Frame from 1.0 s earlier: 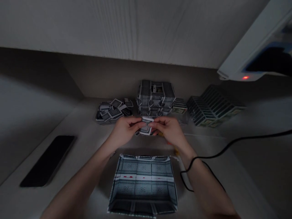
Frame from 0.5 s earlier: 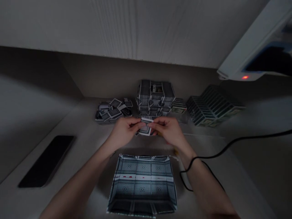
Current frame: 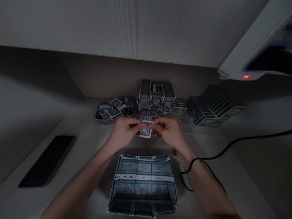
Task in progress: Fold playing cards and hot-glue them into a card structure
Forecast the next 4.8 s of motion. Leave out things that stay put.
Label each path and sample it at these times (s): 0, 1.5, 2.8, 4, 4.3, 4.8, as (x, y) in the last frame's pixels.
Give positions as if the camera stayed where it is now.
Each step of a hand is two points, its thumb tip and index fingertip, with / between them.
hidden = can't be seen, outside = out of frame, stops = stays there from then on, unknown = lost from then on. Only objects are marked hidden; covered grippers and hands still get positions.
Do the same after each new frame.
two of diamonds playing card: (146, 129) (145, 132) (145, 130) (153, 124) (153, 124) (148, 130)
left hand: (146, 125)/(144, 130) (143, 121)/(142, 129) (145, 120)/(141, 129) (148, 125)/(144, 136) (149, 124)/(145, 134) (148, 123)/(143, 136)
right hand: (149, 125)/(151, 129) (146, 128)/(151, 135) (148, 128)/(150, 134) (157, 122)/(157, 127) (155, 124)/(156, 129) (149, 128)/(153, 134)

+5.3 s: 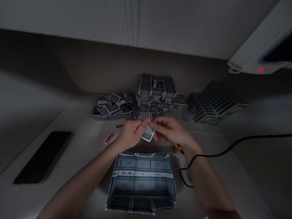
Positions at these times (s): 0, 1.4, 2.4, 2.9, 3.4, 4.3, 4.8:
two of diamonds playing card: (148, 132) (143, 116) (138, 111) (141, 114) (143, 115) (138, 112) (135, 109)
yellow hot glue gun: (172, 138) (170, 133) (177, 108) (169, 110) (169, 111) (173, 120) (168, 127)
left hand: (149, 121)/(143, 135) (142, 117)/(140, 115) (133, 109)/(131, 116) (134, 112)/(131, 117) (135, 112)/(133, 116) (132, 110)/(129, 115) (128, 109)/(126, 114)
right hand: (150, 124)/(155, 133) (168, 139)/(175, 137) (171, 121)/(175, 120) (165, 121)/(171, 119) (167, 121)/(171, 119) (171, 127)/(172, 127) (167, 127)/(173, 135)

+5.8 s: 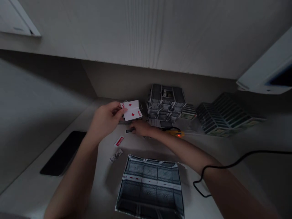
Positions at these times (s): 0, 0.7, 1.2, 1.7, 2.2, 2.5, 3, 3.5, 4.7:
two of diamonds playing card: (131, 110) (140, 117) (152, 127) (154, 132) (153, 132) (152, 134) (152, 140) (156, 141) hidden
small cut strip of card: (129, 130) (159, 126) (163, 129) (162, 131) (163, 132) hidden hidden hidden hidden
left hand: (126, 110)/(123, 114) (134, 114)/(133, 117) (147, 122)/(147, 123) (151, 126)/(148, 127) (148, 123)/(156, 128) (157, 130)/(156, 125) (156, 134)/(154, 138) (159, 133)/(154, 138) (118, 108)/(114, 103)
right hand: (133, 132)/(130, 131) (159, 126)/(161, 126) (164, 128)/(165, 126) (163, 129)/(162, 126) (163, 128)/(161, 125) (164, 130)/(159, 124) (164, 136)/(156, 127) (166, 134)/(159, 126) (171, 124)/(172, 127)

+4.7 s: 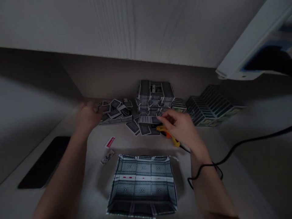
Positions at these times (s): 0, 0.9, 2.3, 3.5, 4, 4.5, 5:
three of diamonds playing card: (133, 127) (134, 128) (138, 126) (145, 124) (148, 119) (146, 119) (147, 122)
left hand: (106, 107)/(101, 103) (135, 135)/(135, 131) (133, 123)/(135, 122) (147, 135)/(148, 118) (145, 125)/(142, 113) (144, 124)/(144, 113) (147, 127)/(148, 121)
right hand: (160, 119)/(162, 122) (157, 121)/(159, 124) (158, 118)/(156, 117) (149, 138)/(147, 116) (150, 130)/(150, 123) (143, 133)/(142, 126) (149, 129)/(147, 132)

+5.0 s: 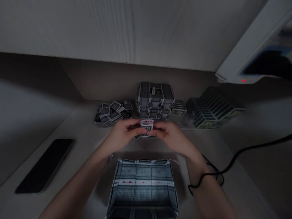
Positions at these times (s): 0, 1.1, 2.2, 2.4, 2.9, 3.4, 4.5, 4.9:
three of diamonds playing card: (147, 127) (146, 129) (145, 129) (145, 130) (144, 131) (142, 132) (148, 122) (150, 124)
left hand: (147, 130)/(148, 124) (145, 128)/(144, 129) (147, 127)/(145, 129) (146, 127)/(144, 130) (140, 121)/(139, 131) (138, 123)/(135, 135) (145, 125)/(141, 135) (144, 126)/(143, 138)
right hand: (149, 133)/(147, 135) (146, 126)/(151, 134) (148, 126)/(152, 136) (149, 126)/(152, 136) (146, 127)/(151, 138) (144, 127)/(150, 139) (150, 122)/(153, 129) (151, 123)/(156, 129)

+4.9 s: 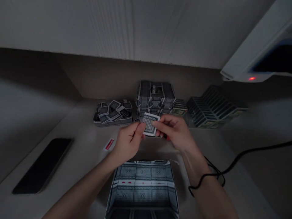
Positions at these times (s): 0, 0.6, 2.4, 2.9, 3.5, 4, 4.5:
three of diamonds playing card: (150, 124) (148, 130) (143, 124) (133, 117) (135, 116) (140, 120) (141, 121)
yellow hot glue gun: (168, 136) (168, 136) (168, 136) (168, 132) (174, 114) (168, 116) (168, 117)
left hand: (144, 126)/(143, 139) (144, 124)/(142, 136) (139, 120)/(139, 118) (130, 115)/(128, 121) (130, 115)/(126, 122) (132, 119)/(130, 122) (134, 119)/(131, 124)
right hand: (151, 123)/(157, 129) (149, 131)/(152, 135) (166, 132)/(169, 132) (167, 136)/(175, 138) (165, 122)/(172, 121) (163, 121)/(171, 119) (166, 123)/(170, 123)

